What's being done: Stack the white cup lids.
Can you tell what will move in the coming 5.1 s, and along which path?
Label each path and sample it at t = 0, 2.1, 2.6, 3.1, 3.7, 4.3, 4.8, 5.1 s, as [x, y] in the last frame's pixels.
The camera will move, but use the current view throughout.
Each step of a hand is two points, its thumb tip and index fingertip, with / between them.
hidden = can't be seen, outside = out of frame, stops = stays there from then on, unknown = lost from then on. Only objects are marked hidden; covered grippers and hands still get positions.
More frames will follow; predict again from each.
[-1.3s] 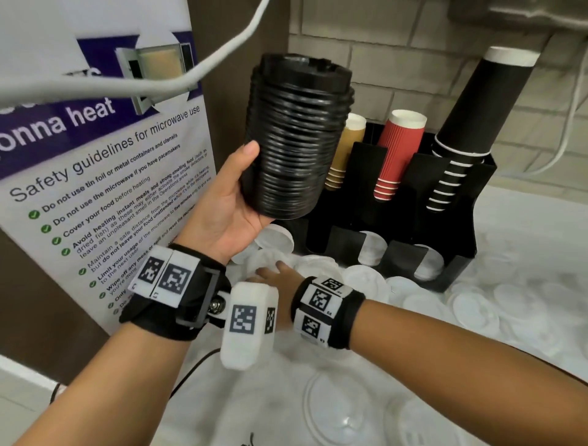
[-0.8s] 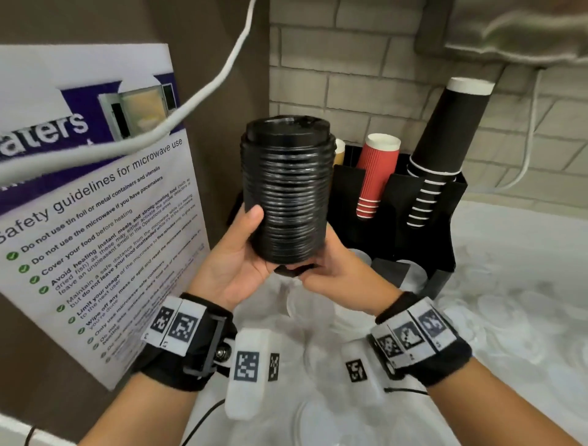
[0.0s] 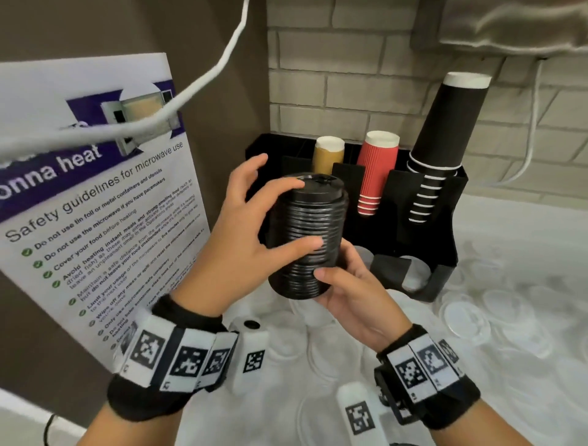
stack of black cup lids: [308, 235] [184, 358] stops
stack of white cup lids: [363, 257] [363, 257] [358, 268] [359, 264] [327, 256] [318, 279] [294, 275] [293, 272]
white cup lid: hidden [353, 306] [353, 306] [353, 306] [353, 306] [352, 303] [352, 301] [343, 300]
left hand: [317, 242]/[307, 182] [314, 258]/[318, 260] [324, 261]/[329, 262] [319, 258]/[325, 258] [290, 216]/[315, 210] [302, 244]/[331, 237] [282, 248]/[296, 229] [283, 243]/[300, 233]
right hand: [313, 276]/[313, 232] [346, 222]/[345, 222] [349, 245]/[353, 240] [355, 254]/[359, 243] [351, 232]/[330, 230] [316, 295]/[326, 238] [336, 302]/[347, 274] [340, 323]/[337, 276]

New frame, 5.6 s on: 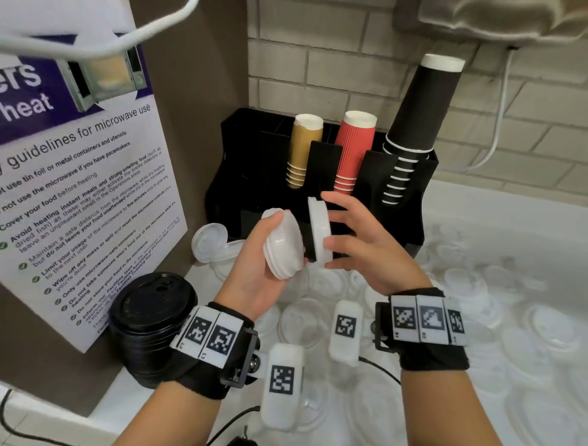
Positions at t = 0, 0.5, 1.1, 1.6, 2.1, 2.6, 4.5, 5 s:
stack of white cup lids: [283, 244] [301, 242] [263, 216] [238, 211] [265, 219] [221, 198] [244, 225] [218, 201]
white cup lid: [319, 230] [307, 243] hidden hidden hidden hidden hidden hidden
white cup lid: [306, 403] [306, 403] [306, 403] [300, 336] [283, 219] hidden hidden hidden
left hand: [286, 211]/[302, 213] [293, 204]/[315, 210] [256, 175]/[267, 179] [243, 169]/[258, 167] [269, 181]/[290, 181] [237, 174]/[244, 169] [258, 197]/[263, 185] [242, 172]/[248, 160]
right hand: [321, 241]/[321, 194] [299, 260]/[297, 203] [325, 410]/[256, 375] [316, 365]/[268, 304] [282, 253]/[279, 184] [261, 316]/[240, 273] [287, 270]/[286, 235] unknown

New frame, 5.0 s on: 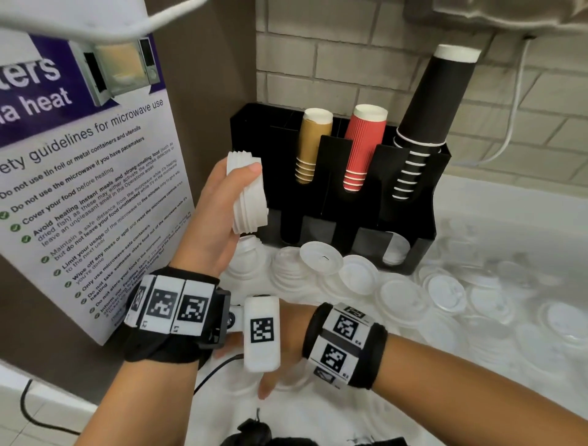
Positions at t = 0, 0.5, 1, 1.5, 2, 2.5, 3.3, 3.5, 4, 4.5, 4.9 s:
stack of white cup lids: [247, 192] [238, 187] [273, 215] [241, 200] [205, 186] [208, 188] [220, 185] [217, 188] [258, 207] [308, 235] [269, 219]
white cup lid: [241, 372] [274, 322] [288, 211] hidden hidden hidden hidden hidden hidden hidden hidden
white cup lid: hidden hidden hidden hidden [237, 262] [237, 262] [237, 269] [233, 266] [317, 200] [326, 237] hidden
left hand: [256, 166]/[261, 155] [246, 160]/[251, 154] [272, 177]/[288, 174] [245, 170]/[256, 166] [202, 153]/[213, 150] [209, 155]/[220, 152] [223, 152]/[230, 149] [218, 156]/[227, 151] [267, 183]/[269, 168] [321, 215]/[322, 198] [276, 199]/[274, 181]

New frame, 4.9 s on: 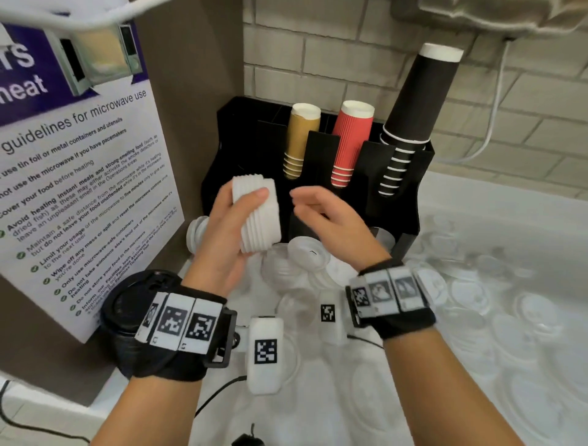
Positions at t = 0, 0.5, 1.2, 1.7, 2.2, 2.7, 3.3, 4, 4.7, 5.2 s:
stack of white cup lids: [256, 213] [244, 204] [234, 200] [231, 199] [233, 200] [254, 214] [270, 222] [193, 185] [205, 198] [207, 199]
white cup lid: [309, 253] [277, 255] [244, 257] [233, 257] [236, 271] hidden hidden hidden hidden hidden
white cup lid: hidden hidden hidden hidden [276, 270] [300, 211] [287, 221] hidden hidden hidden
left hand: [263, 193]/[261, 176] [248, 183]/[247, 167] [239, 175]/[238, 162] [235, 173]/[235, 160] [234, 175]/[233, 161] [260, 195]/[254, 177] [281, 205]/[272, 183] [200, 162]/[197, 144] [216, 178]/[213, 154] [216, 182]/[214, 156]
right hand: [294, 211]/[289, 192] [285, 270]/[270, 251] [257, 273]/[235, 230] [241, 271]/[232, 238] [286, 289]/[267, 257] [298, 225]/[303, 181] [282, 239]/[284, 181] [254, 270]/[239, 234] [316, 349]/[277, 301] [283, 297]/[272, 252]

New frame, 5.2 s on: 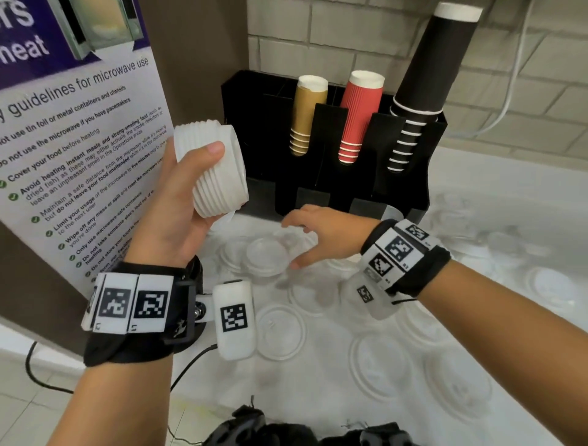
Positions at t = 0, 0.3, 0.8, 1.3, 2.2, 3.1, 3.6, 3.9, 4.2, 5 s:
stack of white cup lids: [212, 168] [229, 171] [281, 199] [317, 218] [284, 205] [324, 235] [327, 229] [324, 223] [308, 220] [304, 201]
white cup lid: [313, 291] [306, 293] [328, 217] [334, 220] hidden hidden hidden hidden hidden hidden
white cup lid: [379, 365] [379, 365] [379, 365] [379, 365] [371, 367] [360, 232] [346, 229] hidden hidden hidden
small white cup lid: hidden hidden hidden hidden [363, 295] [363, 295] [363, 295] [363, 295] [360, 274] [306, 274]
left hand: [220, 147]/[219, 126] [240, 149]/[234, 131] [294, 183]/[285, 161] [327, 205]/[324, 184] [291, 192]/[283, 170] [334, 227]/[337, 207] [330, 222]/[334, 198] [309, 200]/[333, 205] [288, 195]/[310, 200] [275, 177]/[300, 175]
right hand: [290, 269]/[279, 226] [320, 321]/[290, 276] [328, 234]/[330, 189] [335, 237]/[337, 183] [400, 399]/[339, 335] [359, 255]/[368, 196] [338, 254]/[362, 200] [337, 222]/[340, 202] [345, 284]/[343, 255] [378, 330]/[340, 282]

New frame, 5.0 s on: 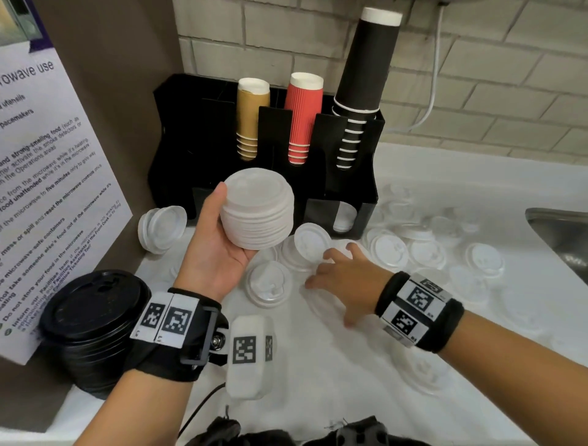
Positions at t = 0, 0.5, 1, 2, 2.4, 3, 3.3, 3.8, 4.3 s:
stack of white cup lids: [257, 208] [261, 204] [286, 233] [238, 199] [219, 195] [216, 195] [198, 191] [212, 194] [226, 201]
white cup lid: [333, 299] [315, 278] [300, 205] hidden hidden hidden hidden hidden hidden
small white cup lid: [311, 242] [311, 242] [306, 241] [295, 240] [305, 231] [294, 232] [289, 232] [255, 251] [255, 251]
white cup lid: hidden hidden hidden hidden hidden hidden [303, 256] [296, 251] [294, 243]
left hand: [223, 186]/[250, 181] [263, 209]/[248, 172] [290, 251]/[284, 195] [234, 195]/[216, 170] [218, 191]/[195, 169] [215, 190]/[191, 167] [195, 186]/[171, 166] [214, 194]/[187, 170] [234, 209]/[201, 171]
right hand: [345, 325]/[304, 283] [319, 301]/[295, 254] [305, 204]/[301, 190] [293, 267]/[290, 252] [301, 260]/[300, 246] [281, 250]/[278, 250] [313, 224]/[301, 228] [300, 267]/[293, 230] [290, 250]/[289, 226]

